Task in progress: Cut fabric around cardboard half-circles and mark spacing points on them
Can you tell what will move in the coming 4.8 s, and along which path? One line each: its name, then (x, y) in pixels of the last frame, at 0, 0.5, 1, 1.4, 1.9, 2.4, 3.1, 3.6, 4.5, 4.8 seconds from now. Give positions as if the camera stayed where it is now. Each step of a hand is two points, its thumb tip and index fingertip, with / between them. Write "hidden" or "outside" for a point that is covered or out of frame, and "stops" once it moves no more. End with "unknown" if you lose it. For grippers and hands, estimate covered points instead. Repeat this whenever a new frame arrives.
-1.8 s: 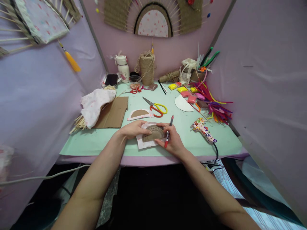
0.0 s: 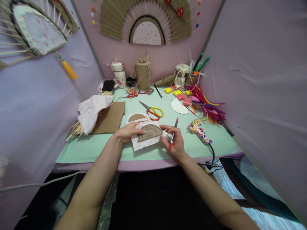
red pen: (173, 134) (173, 134) (173, 130) (167, 129) (166, 131) (166, 130) (174, 129) (178, 142) (173, 148) (173, 148)
left hand: (148, 133)/(152, 122) (147, 134)/(152, 125) (149, 135)/(149, 133) (150, 136)/(149, 135) (152, 135)/(152, 136) (152, 136)/(152, 136) (150, 135)/(151, 135) (149, 133)/(150, 132) (150, 132)/(152, 128) (150, 133)/(152, 130)
right hand: (161, 136)/(168, 134) (161, 137)/(168, 134) (163, 129)/(169, 129) (154, 132)/(162, 130) (154, 133)/(163, 130) (155, 133)/(162, 131) (167, 124)/(169, 126) (181, 138)/(168, 135) (164, 142)/(161, 142) (164, 141)/(161, 143)

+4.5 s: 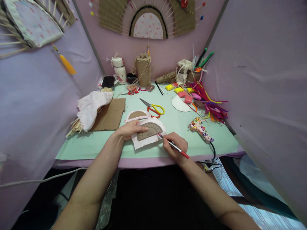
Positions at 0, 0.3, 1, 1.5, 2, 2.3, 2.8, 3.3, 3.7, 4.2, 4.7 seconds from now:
clear plastic protractor: (149, 130) (149, 131) (149, 131) (149, 130) (147, 127) (147, 128) (148, 129) (150, 131) (151, 134) (152, 132) (155, 127)
cardboard half-circle on untrimmed fabric: (149, 133) (148, 133) (148, 133) (148, 133) (147, 130) (147, 130) (148, 132) (149, 133) (150, 136) (151, 134) (154, 128)
red pen: (174, 146) (174, 146) (173, 145) (172, 145) (176, 148) (174, 145) (172, 143) (181, 135) (169, 130) (173, 127) (176, 126)
left hand: (150, 130)/(153, 126) (150, 131)/(152, 127) (150, 130)/(152, 128) (150, 131)/(152, 129) (147, 127)/(151, 122) (148, 127)/(152, 122) (149, 128)/(153, 122) (151, 131)/(152, 130) (152, 136)/(148, 138) (151, 129)/(153, 131) (154, 130)/(150, 121)
right hand: (165, 140)/(161, 140) (165, 139)/(162, 141) (164, 139)/(161, 141) (163, 138)/(161, 140) (167, 140)/(164, 143) (165, 137)/(162, 139) (163, 134)/(161, 137) (173, 129)/(169, 126) (156, 133)/(163, 127) (159, 129)/(167, 125) (162, 125)/(171, 122)

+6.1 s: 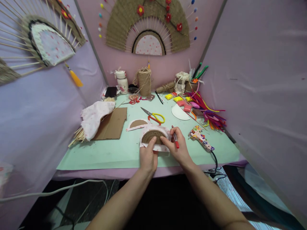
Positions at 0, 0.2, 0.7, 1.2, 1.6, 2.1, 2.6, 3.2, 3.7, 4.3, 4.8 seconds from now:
red pen: (175, 137) (177, 136) (178, 135) (178, 135) (177, 135) (176, 135) (175, 138) (177, 136) (178, 133) (181, 135) (182, 136)
left hand: (156, 136)/(152, 131) (159, 138)/(154, 132) (161, 140)/(155, 135) (162, 141)/(155, 133) (163, 142)/(157, 133) (160, 138)/(154, 130) (158, 135)/(152, 130) (158, 136)/(153, 129) (160, 138)/(155, 131) (162, 140)/(158, 133) (163, 141)/(158, 133)

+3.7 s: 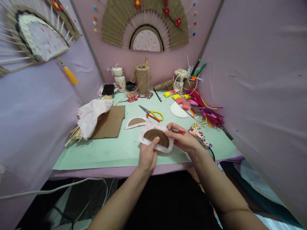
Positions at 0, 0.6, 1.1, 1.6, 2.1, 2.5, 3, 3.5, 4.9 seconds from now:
clear plastic protractor: (157, 137) (158, 138) (159, 138) (156, 136) (159, 138) (152, 143) stops
cardboard half-circle on untrimmed fabric: (156, 137) (159, 139) (159, 139) (156, 137) (159, 140) (153, 145) stops
red pen: (177, 131) (179, 132) (181, 134) (179, 134) (177, 128) (166, 133) (164, 134) (169, 132) (163, 139)
left hand: (159, 136)/(154, 129) (161, 138)/(156, 131) (161, 138)/(156, 130) (159, 135)/(153, 129) (151, 133)/(154, 131) (147, 142)/(148, 140) (145, 141)/(146, 139) (145, 141)/(143, 134) (146, 142)/(147, 134)
right hand: (165, 132)/(170, 130) (166, 132)/(172, 132) (167, 133)/(174, 133) (164, 137)/(173, 133) (164, 135)/(170, 129) (156, 140)/(161, 134) (157, 139)/(161, 133) (158, 138)/(165, 133) (156, 148)/(159, 140)

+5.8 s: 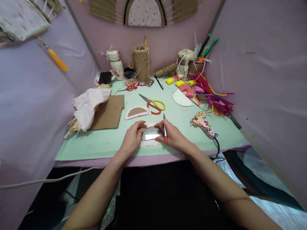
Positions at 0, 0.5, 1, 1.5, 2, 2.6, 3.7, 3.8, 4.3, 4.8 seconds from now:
left hand: (142, 129)/(146, 122) (141, 130)/(144, 122) (145, 133)/(148, 127) (148, 136)/(151, 129) (148, 138)/(148, 129) (148, 138)/(150, 132) (148, 138)/(152, 133) (148, 138)/(152, 133) (145, 140)/(152, 132) (145, 140)/(152, 131)

